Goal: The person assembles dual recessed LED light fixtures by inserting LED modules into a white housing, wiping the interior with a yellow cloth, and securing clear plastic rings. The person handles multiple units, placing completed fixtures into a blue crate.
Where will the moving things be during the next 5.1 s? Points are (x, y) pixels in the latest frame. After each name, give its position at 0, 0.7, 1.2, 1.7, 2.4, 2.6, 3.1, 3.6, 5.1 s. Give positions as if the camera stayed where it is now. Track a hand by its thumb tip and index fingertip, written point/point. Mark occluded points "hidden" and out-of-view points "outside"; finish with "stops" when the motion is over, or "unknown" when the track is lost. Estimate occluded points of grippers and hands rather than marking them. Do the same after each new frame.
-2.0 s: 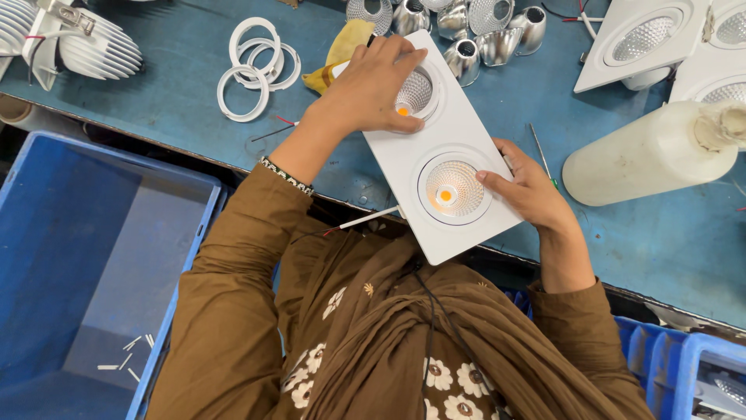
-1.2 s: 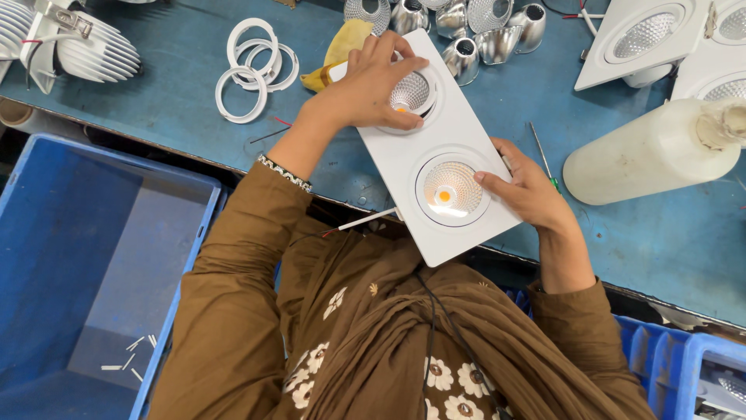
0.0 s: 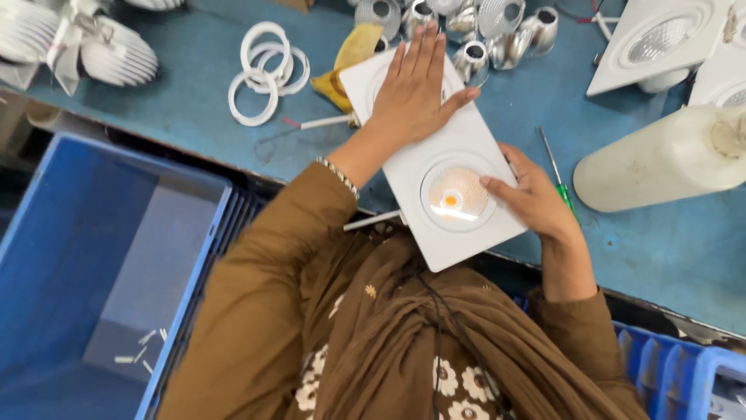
white dual light fixture with reflectors: (434, 152) (437, 146) (437, 152) (449, 152) (447, 154) (449, 152) (434, 158) (435, 158) (525, 189)
left hand: (479, 92)/(439, 28) (468, 61)/(442, 11) (385, 63)/(385, 59) (372, 59)/(374, 44) (370, 64)/(372, 44) (365, 62)/(370, 41) (352, 67)/(358, 50) (352, 70)/(358, 59) (541, 184)/(530, 110)
right hand: (483, 181)/(485, 150) (485, 180)/(484, 150) (499, 173)/(482, 156) (366, 108)/(378, 27) (365, 82)/(385, 10) (449, 19)/outside (501, 163)/(490, 149) (488, 183)/(490, 153) (586, 155)/(589, 141)

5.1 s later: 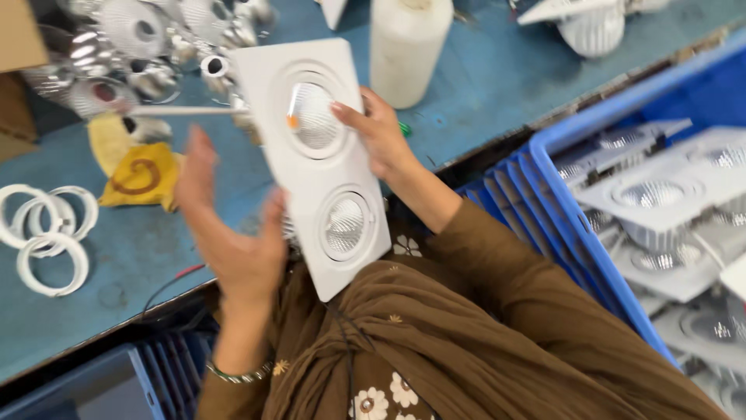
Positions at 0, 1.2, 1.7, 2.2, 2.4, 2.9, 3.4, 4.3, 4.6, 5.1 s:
white dual light fixture with reflectors: (326, 169) (461, 171) (578, 149) (641, 137) (659, 134) (626, 134) hidden hidden hidden hidden
left hand: (286, 192)/(206, 153) (393, 136)/(424, 121) (437, 161)/(465, 131) (365, 212)/(370, 199) (356, 212)/(359, 196) (352, 209)/(355, 196) (356, 212)/(358, 199) (282, 222)/(287, 212) outside outside
right hand: (335, 109)/(335, 92) (442, 150)/(422, 123) unknown

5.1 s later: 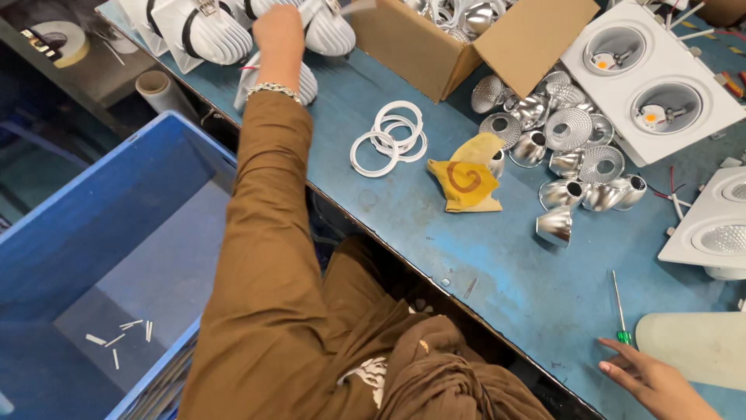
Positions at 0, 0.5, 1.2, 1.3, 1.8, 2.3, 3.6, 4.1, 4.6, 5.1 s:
white dual light housing with bare LEDs: (291, 44) (353, 76) (572, 259) (584, 271) (606, 276) (602, 275) (595, 278) stops
yellow cloth: (467, 177) (467, 177) (467, 177) (467, 177) (467, 177) (467, 177) (482, 168) (529, 161) (501, 192) (556, 257)
translucent plastic bottle: (697, 348) (697, 348) (697, 348) (697, 348) (697, 348) (697, 348) (697, 348) (697, 348) outside (718, 233)
silver reflector cup: (555, 226) (555, 226) (555, 226) (555, 226) (581, 209) (547, 146) (551, 156) stops
left hand: (289, 24)/(288, 22) (351, 44)/(342, 38) (542, 292)/(594, 260) (566, 317)/(612, 281) (578, 219)/(603, 190) (537, 170)/(549, 161) (453, 165)/(445, 158) (506, 151)/(496, 140) (495, 172)/(483, 174) (579, 247)/(591, 231)
right hand: (600, 370)/(602, 346) (617, 360)/(606, 328) (597, 301)/(562, 281) (595, 291)/(560, 283) (614, 292)/(597, 284) (612, 293)/(595, 287) (625, 288)/(620, 269) (608, 291)/(619, 261) (650, 307)/(687, 268) (658, 255)/outside

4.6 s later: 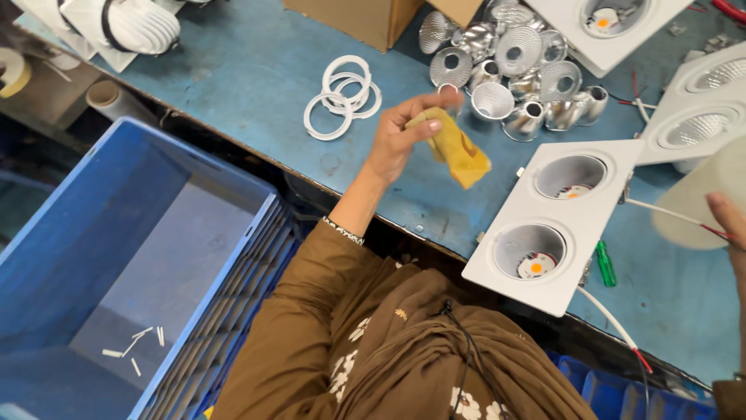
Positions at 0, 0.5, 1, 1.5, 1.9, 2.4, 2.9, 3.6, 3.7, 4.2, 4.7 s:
white dual light housing with bare LEDs: (552, 216) (552, 216) (552, 216) (552, 216) (552, 216) (569, 218) (560, 221) stops
yellow cloth: (452, 145) (531, 197) (523, 202) (520, 199) (496, 193) (488, 225) (486, 232) (487, 236) (488, 235) (477, 236) (492, 236)
translucent plastic bottle: (705, 201) (666, 146) (703, 118) outside outside (706, 240) stops
left hand: (437, 124)/(428, 128) (530, 185)/(542, 167) (526, 192)/(538, 176) (521, 199)/(529, 176) (483, 196)/(493, 177) (530, 295)/(546, 266) (539, 313)/(546, 267) (551, 310)/(547, 269) (551, 308)/(546, 264) (550, 303)/(538, 256) (554, 308)/(554, 273)
right hand: (608, 232)/(641, 188) (606, 179)/(696, 116) (634, 169)/(627, 136) (744, 156)/outside outside (587, 245)/(614, 204) (588, 248)/(590, 214) stops

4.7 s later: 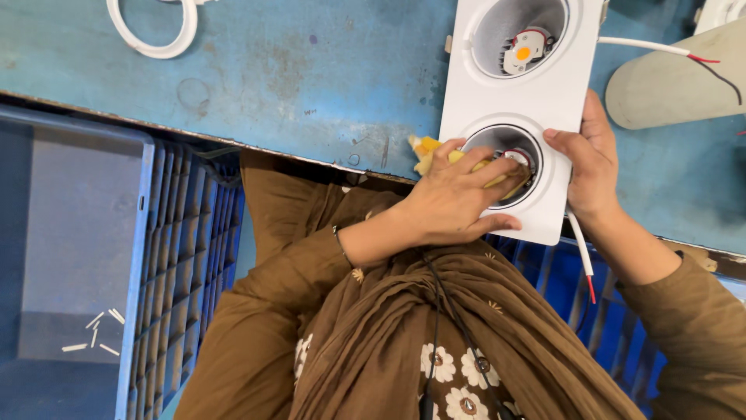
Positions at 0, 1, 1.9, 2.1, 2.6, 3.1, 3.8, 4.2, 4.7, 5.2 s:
white dual light housing with bare LEDs: (513, 100) (513, 98) (515, 102) (518, 101) (519, 100) (517, 100) (494, 117) (488, 115) stops
yellow cloth: (434, 154) (415, 148) (418, 149) (420, 148) (423, 148) (419, 150) (440, 164) (417, 156) (436, 137) (452, 170)
left hand: (519, 224)/(515, 175) (499, 223)/(484, 181) (504, 221)/(490, 178) (509, 215)/(492, 171) (517, 213)/(501, 169) (514, 210)/(500, 175) (449, 168)/(463, 157) (481, 191)/(497, 179) (484, 181)/(497, 174) (443, 170)/(478, 169)
right hand: (555, 136)/(551, 88) (557, 136)/(553, 85) (556, 139)/(553, 88) (557, 139)/(553, 89) (559, 138)/(555, 88) (559, 140)/(556, 90) (549, 151)/(537, 99) (541, 147)/(528, 95) stops

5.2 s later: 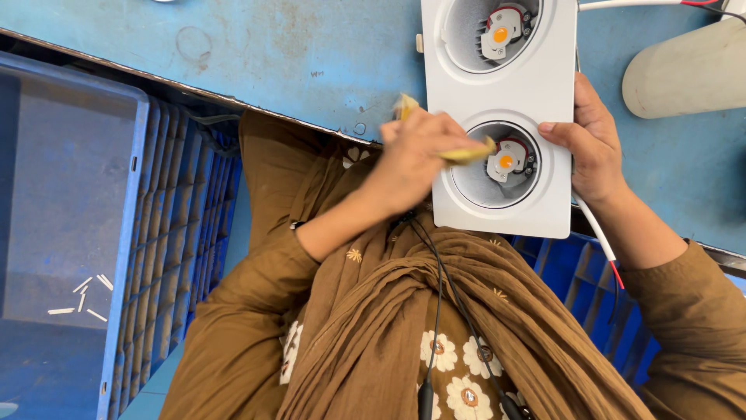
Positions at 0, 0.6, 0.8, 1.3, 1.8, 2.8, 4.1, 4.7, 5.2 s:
yellow cloth: (457, 152) (437, 138) (435, 134) (433, 137) (427, 139) (407, 10) (411, 13) (391, 21) (404, 17)
left hand: (448, 151)/(484, 152) (515, 237)/(496, 170) (505, 239)/(476, 170) (511, 240)/(496, 163) (525, 225)/(493, 178) (493, 117)/(484, 29) (527, 87)/(504, 25) (488, 95)/(456, 75) (496, 99)/(483, 63)

